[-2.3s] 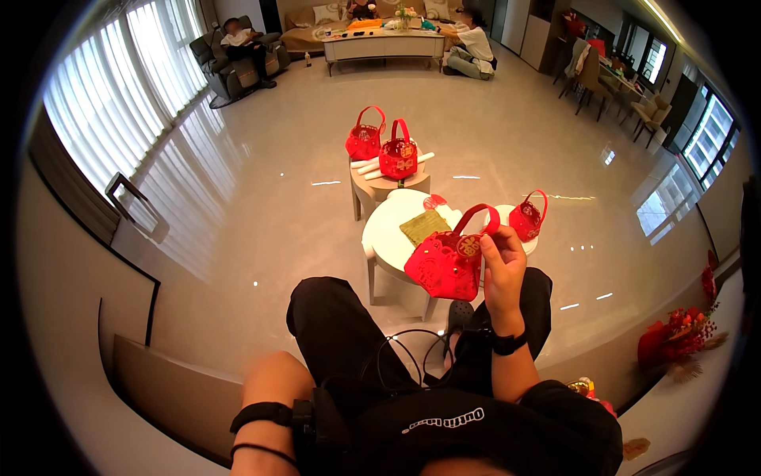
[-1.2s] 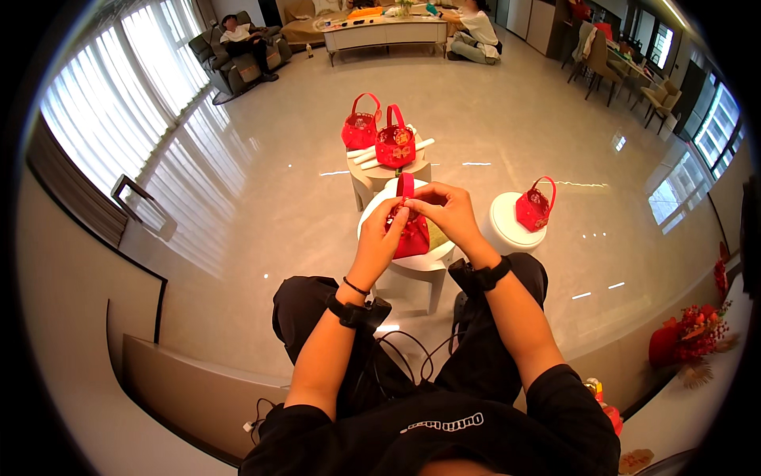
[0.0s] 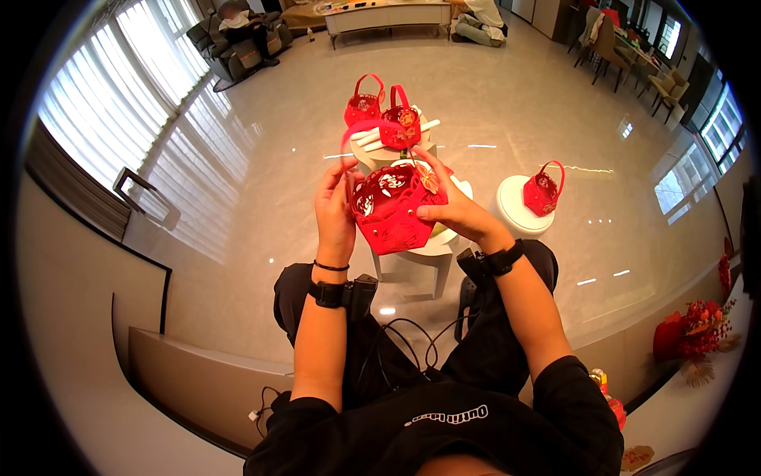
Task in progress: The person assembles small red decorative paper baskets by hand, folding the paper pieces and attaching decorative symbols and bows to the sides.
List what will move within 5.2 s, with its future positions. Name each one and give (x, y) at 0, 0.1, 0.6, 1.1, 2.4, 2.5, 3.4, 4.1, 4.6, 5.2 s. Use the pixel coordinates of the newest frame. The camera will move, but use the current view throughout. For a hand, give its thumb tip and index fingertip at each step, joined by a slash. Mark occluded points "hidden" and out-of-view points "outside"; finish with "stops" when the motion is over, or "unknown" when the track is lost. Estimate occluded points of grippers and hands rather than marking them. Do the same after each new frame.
red paper basket with gold bow and tag: (395, 209) (396, 206) (408, 165) (406, 168) (396, 176) (398, 176) (400, 178) (402, 178) (405, 180) (465, 142)
left hand: (344, 175)/(352, 161) (342, 172)/(349, 157) (366, 172)/(385, 165) (368, 171)/(391, 163) (367, 175)/(380, 166) (368, 175)/(381, 166) (371, 175)/(384, 167) (373, 175)/(387, 167) (370, 173)/(393, 167) (419, 249)/(431, 194)
right hand: (419, 211)/(416, 149) (414, 212)/(420, 145) (416, 185)/(450, 129) (408, 196)/(442, 132) (396, 203)/(427, 142) (397, 203)/(429, 141) (400, 206)/(432, 141) (401, 206)/(433, 142) (403, 209)/(434, 143) (480, 153)/(495, 134)

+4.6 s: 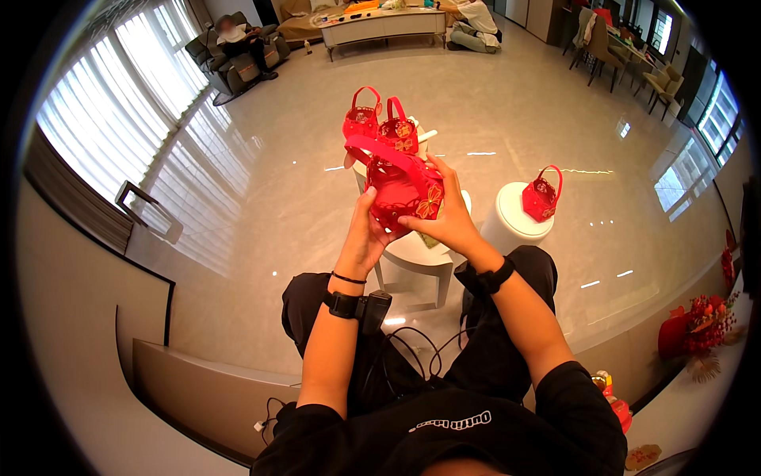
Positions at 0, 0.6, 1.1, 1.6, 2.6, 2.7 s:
red paper basket with gold bow and tag: (403, 193) (461, 153) (497, 154) (497, 154) (427, 215) (429, 215)
left hand: (369, 187)/(392, 180) (415, 262)/(424, 210) (523, 456)/(573, 446) (559, 457)/(594, 442) (300, 307)/(303, 300) (300, 307)/(304, 299)
right hand: (402, 221)/(431, 155) (476, 164)/(490, 144) (520, 162)/(515, 154) (515, 160)/(513, 152) (423, 233)/(451, 193) (429, 233)/(463, 193)

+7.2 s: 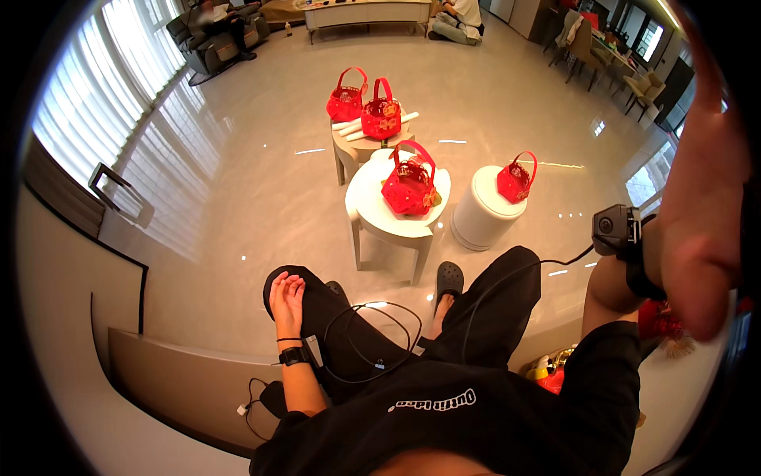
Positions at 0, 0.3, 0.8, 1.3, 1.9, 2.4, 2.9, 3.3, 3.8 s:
red paper basket with gold bow and tag: (409, 190) (409, 190) (409, 190) (409, 190) (419, 167) (393, 153) (398, 152) (412, 153) (412, 157)
left hand: (281, 280)/(285, 272) (280, 282)/(285, 273) (281, 280)/(285, 272) (280, 244)/(290, 238) (378, 172)/(369, 172) (373, 162)/(367, 159) (376, 159)/(364, 145) (378, 160)/(375, 141) (379, 163)/(374, 141)
right hand: (684, 224)/(721, 166) (663, 266)/(710, 222) (661, 297)/(733, 242) (509, 124)/(506, 104) (417, 151)/(416, 154) (426, 141)/(420, 136) (425, 144)/(425, 129) (428, 143)/(417, 134) (435, 143)/(414, 147)

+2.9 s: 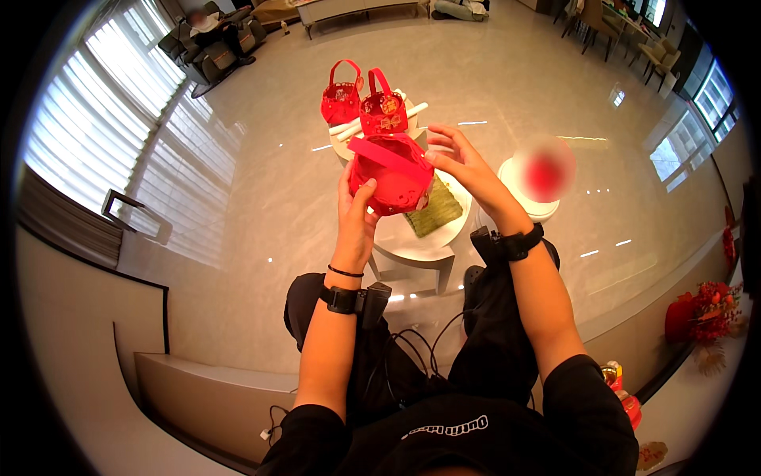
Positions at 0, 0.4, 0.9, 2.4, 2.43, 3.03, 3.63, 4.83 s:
red paper basket with gold bow and tag: (391, 176) (409, 176) (410, 181) (394, 182) (394, 182) (387, 178) (383, 184) (388, 189)
left hand: (370, 179)/(358, 159) (371, 183)/(368, 154) (373, 186)/(366, 156) (357, 186)/(360, 175) (357, 187)/(359, 176) (375, 190)/(355, 178) (364, 197)/(354, 186) (382, 200)/(358, 185)
right hand: (431, 154)/(431, 131) (433, 153)/(421, 139) (443, 150)/(419, 156) (425, 181)/(421, 144) (425, 181)/(421, 144) (403, 190)/(415, 138) (410, 192)/(411, 142) (423, 191)/(420, 146)

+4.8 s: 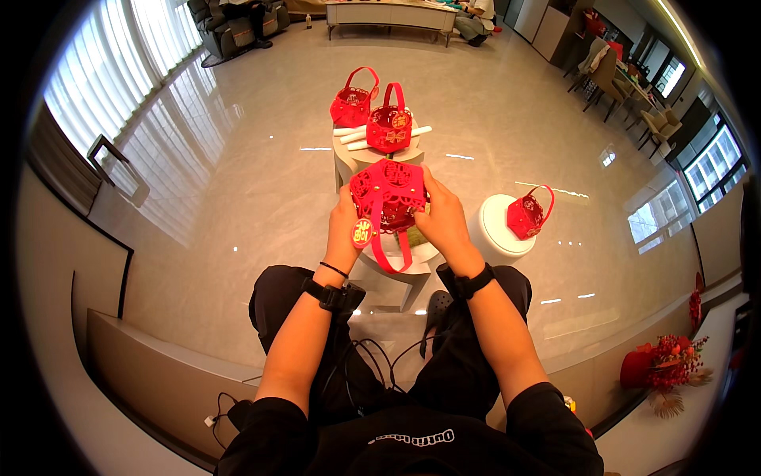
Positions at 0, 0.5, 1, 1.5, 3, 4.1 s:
left hand: (376, 207)/(357, 188) (378, 210)/(358, 186) (381, 214)/(362, 186) (380, 217)/(363, 188) (388, 214)/(367, 184) (388, 218)/(367, 185)

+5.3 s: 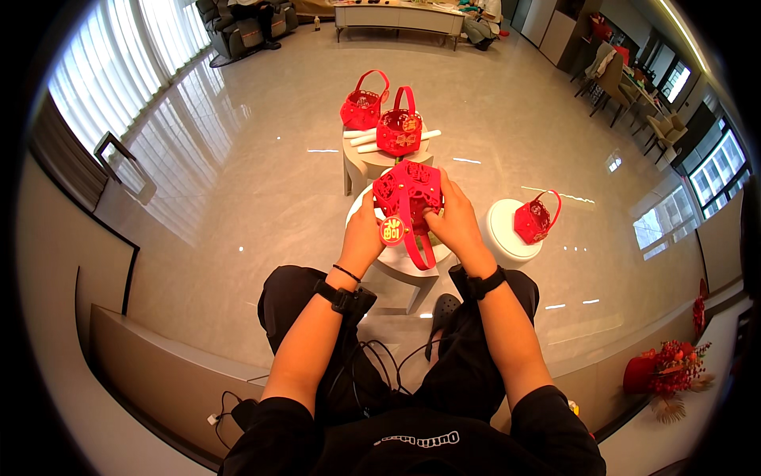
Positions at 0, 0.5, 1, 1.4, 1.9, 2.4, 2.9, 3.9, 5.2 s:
red paper basket with gold bow and tag: (408, 199) (408, 199) (408, 197) (413, 208) (420, 196) (375, 187) (399, 193) (383, 193) (385, 181)
red paper basket with handle: (531, 223) (531, 223) (531, 223) (531, 223) (531, 223) (531, 223) (531, 223) (531, 220) (441, 189)
left hand: (396, 222)/(377, 190) (397, 222)/(377, 190) (397, 221)/(378, 191) (399, 230)/(383, 202) (395, 207)/(392, 192) (344, 186)/(346, 193) (368, 185)/(367, 188) (368, 177)/(367, 185) (360, 207)/(374, 182)

